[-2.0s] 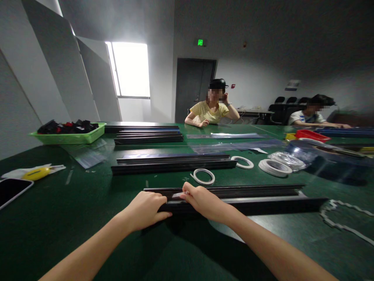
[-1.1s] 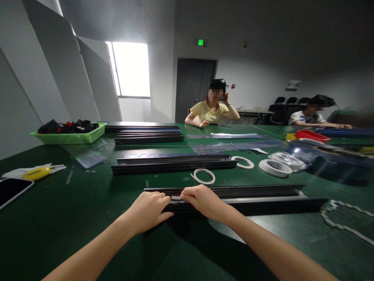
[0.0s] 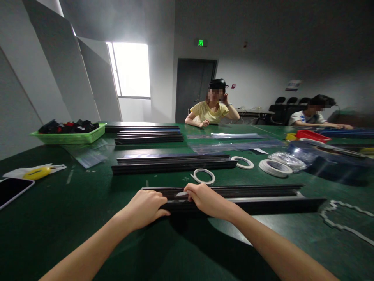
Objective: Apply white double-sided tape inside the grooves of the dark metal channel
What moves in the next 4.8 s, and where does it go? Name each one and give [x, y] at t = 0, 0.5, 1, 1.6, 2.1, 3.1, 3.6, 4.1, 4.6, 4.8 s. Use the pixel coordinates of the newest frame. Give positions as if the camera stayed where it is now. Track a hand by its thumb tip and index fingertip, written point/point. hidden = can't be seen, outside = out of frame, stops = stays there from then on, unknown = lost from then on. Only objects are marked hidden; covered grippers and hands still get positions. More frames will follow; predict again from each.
long dark metal channel: [226, 200] [222, 200] [221, 200] [216, 199] [216, 200] [216, 199] [216, 199] [208, 198] stops
left hand: [170, 211]/[162, 209] [167, 210]/[159, 209] [173, 210]/[166, 207] [167, 210]/[159, 209] [168, 209]/[159, 207] [171, 211]/[164, 206] [171, 211]/[165, 206] [164, 208]/[157, 203] [170, 208]/[165, 203] [169, 208]/[165, 203]

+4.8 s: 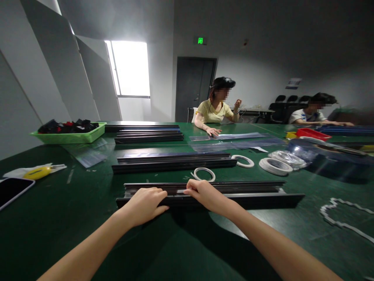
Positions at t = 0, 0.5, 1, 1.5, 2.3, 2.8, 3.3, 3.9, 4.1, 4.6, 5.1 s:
left hand: [169, 207]/[165, 202] [168, 206]/[165, 202] [168, 206]/[165, 202] [177, 207]/[170, 198] [175, 203]/[167, 198] [175, 203]/[167, 198] [175, 204]/[169, 198] [174, 204]/[169, 198] [174, 203]/[169, 198] [175, 204]/[174, 196] [176, 203]/[176, 197]
right hand: [185, 191]/[187, 193] [187, 188]/[185, 191] [186, 189]/[187, 192] [184, 189]/[187, 192] [185, 188]/[187, 191] [186, 187]/[189, 191] [188, 186]/[188, 189] stops

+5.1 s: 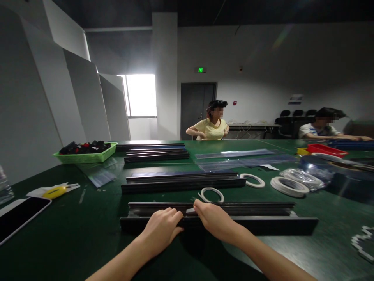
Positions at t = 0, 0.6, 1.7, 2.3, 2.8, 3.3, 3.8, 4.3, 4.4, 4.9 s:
long dark metal channel: [214, 219] [208, 218] [205, 218] [198, 219] stops
left hand: [182, 227]/[182, 221] [177, 227]/[174, 222] [181, 228]/[179, 222] [174, 228]/[170, 225] [175, 229]/[171, 226] [175, 229]/[171, 226] [182, 233]/[185, 218] [182, 230]/[184, 221] stops

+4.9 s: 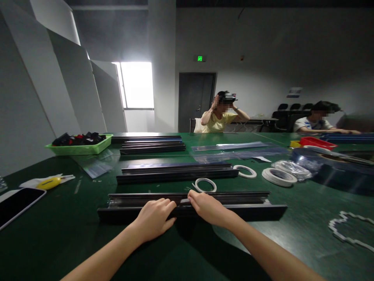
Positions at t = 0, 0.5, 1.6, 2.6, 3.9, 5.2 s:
long dark metal channel: [191, 207] [190, 207] [190, 206] [191, 207] [181, 208] [175, 208]
left hand: [174, 217]/[175, 210] [174, 217]/[174, 211] [175, 216]/[174, 212] [177, 218]/[174, 211] [176, 219]/[173, 210] [171, 218]/[166, 213]

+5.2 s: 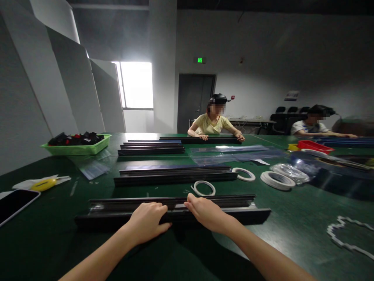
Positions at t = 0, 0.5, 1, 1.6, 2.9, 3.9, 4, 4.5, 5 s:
long dark metal channel: [174, 212] [174, 212] [173, 212] [174, 212] [167, 212] stops
left hand: [169, 222]/[164, 217] [170, 222]/[164, 217] [170, 223]/[165, 217] [175, 222]/[171, 217] [171, 224]/[171, 214] [173, 222]/[172, 216] [173, 222]/[172, 216] [173, 223]/[170, 217] [172, 222]/[169, 218]

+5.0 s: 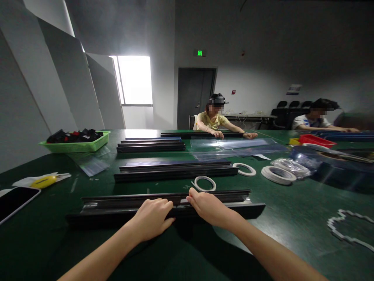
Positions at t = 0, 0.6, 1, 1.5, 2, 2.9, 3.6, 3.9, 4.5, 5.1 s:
long dark metal channel: [168, 208] [159, 209] [158, 209] [158, 209] [159, 209] [159, 209] [154, 209] stops
left hand: [173, 218]/[170, 214] [166, 218]/[161, 215] [174, 218]/[169, 213] [173, 219]/[169, 214] [172, 219]/[168, 214] [172, 218]/[168, 214] [167, 216]/[162, 214] [165, 216]/[161, 214] [170, 219]/[169, 212] [171, 218]/[168, 213]

